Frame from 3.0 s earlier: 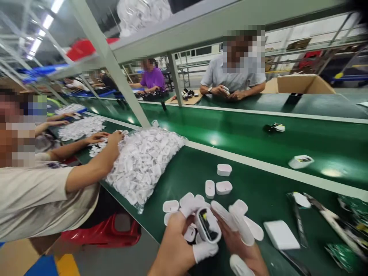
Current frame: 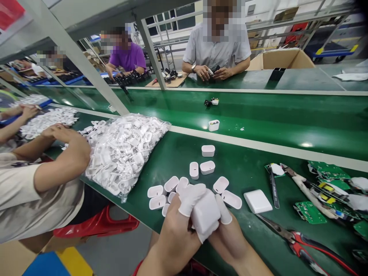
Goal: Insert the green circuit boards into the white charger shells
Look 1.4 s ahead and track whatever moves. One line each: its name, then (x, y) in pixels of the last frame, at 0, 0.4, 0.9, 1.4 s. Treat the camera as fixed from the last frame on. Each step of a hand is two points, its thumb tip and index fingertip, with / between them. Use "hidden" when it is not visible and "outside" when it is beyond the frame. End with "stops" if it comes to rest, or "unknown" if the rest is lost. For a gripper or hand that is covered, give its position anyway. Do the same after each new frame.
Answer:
white charger shell: (205, 212) (210, 224) (215, 227) (184, 226)
left hand: (210, 218)/(204, 189) (211, 228)/(213, 197) (211, 225)/(216, 200) (188, 229)/(190, 202)
right hand: (216, 192)/(197, 190) (215, 199)/(201, 213) (211, 198)/(192, 211) (190, 218)/(181, 205)

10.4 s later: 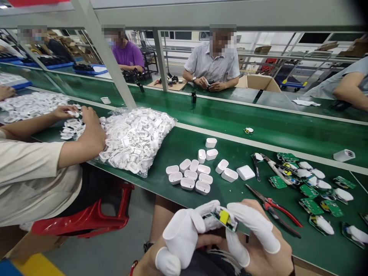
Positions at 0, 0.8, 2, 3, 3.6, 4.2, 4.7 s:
white charger shell: hidden (195, 225) (213, 223) (214, 232) (212, 219) (204, 210) (207, 203)
green circuit board: (225, 219) (230, 212) hidden (214, 248) (210, 228) (205, 211) hidden

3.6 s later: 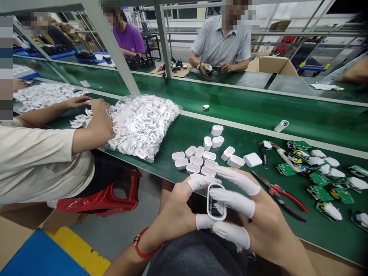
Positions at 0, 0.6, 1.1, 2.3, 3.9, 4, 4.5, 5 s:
white charger shell: (216, 202) (209, 193) (211, 188) (260, 123) (226, 112) stops
green circuit board: (216, 204) (211, 189) hidden hidden hidden hidden hidden hidden
green circuit board with white pad: (206, 107) (206, 107) (206, 107) (206, 107) (201, 107) (201, 113) (221, 114) hidden
left hand: (223, 222)/(220, 182) (215, 194)/(212, 177) (222, 203)/(207, 171) (170, 123)/(171, 116) (194, 113)/(192, 111) (194, 117)/(192, 114) (210, 124)/(211, 119) (260, 158)/(295, 98)
right hand: (215, 219)/(214, 195) (212, 194)/(213, 172) (227, 183)/(223, 176) (265, 108)/(267, 108) unknown

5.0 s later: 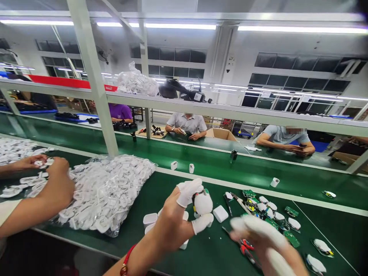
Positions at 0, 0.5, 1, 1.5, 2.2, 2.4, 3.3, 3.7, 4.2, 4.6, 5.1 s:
green circuit board with white pad: (202, 204) (212, 215) (209, 229) (230, 263) (243, 259) (243, 252) (237, 274) outside (227, 269) outside outside
white charger shell: (207, 217) (207, 217) (207, 217) (207, 217) (222, 252) (220, 252) outside outside outside outside outside
left hand: (204, 210)/(202, 182) (216, 234)/(210, 191) (209, 241)/(210, 223) (206, 253)/(211, 237) (220, 268)/(221, 262) (220, 271)/(221, 241) outside/(231, 253) outside/(232, 256) outside/(228, 253) outside/(232, 266) outside/(231, 267)

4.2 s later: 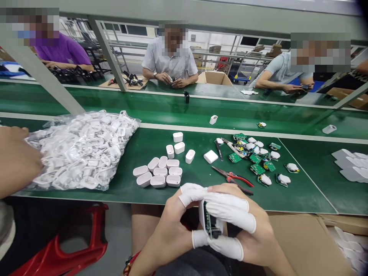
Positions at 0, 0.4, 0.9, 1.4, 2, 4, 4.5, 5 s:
green circuit board with white pad: (211, 221) (210, 223) (206, 227) (200, 208) (201, 204) (205, 218) (195, 199) (199, 198)
white charger shell: (206, 218) (210, 226) (205, 227) (199, 210) (199, 204) (203, 217) (194, 200) (194, 200)
left hand: (220, 240)/(213, 197) (223, 262)/(217, 206) (217, 265)/(215, 206) (207, 220)/(201, 194) (204, 206)/(191, 193) (200, 205)/(192, 209) (202, 199)/(183, 189) (202, 204)/(186, 187)
right hand: (214, 239)/(207, 211) (213, 255)/(206, 204) (213, 257)/(201, 224) (208, 208)/(200, 185) (208, 205)/(202, 187) (201, 208)/(203, 202) (214, 197)/(205, 186) (219, 201)/(205, 193)

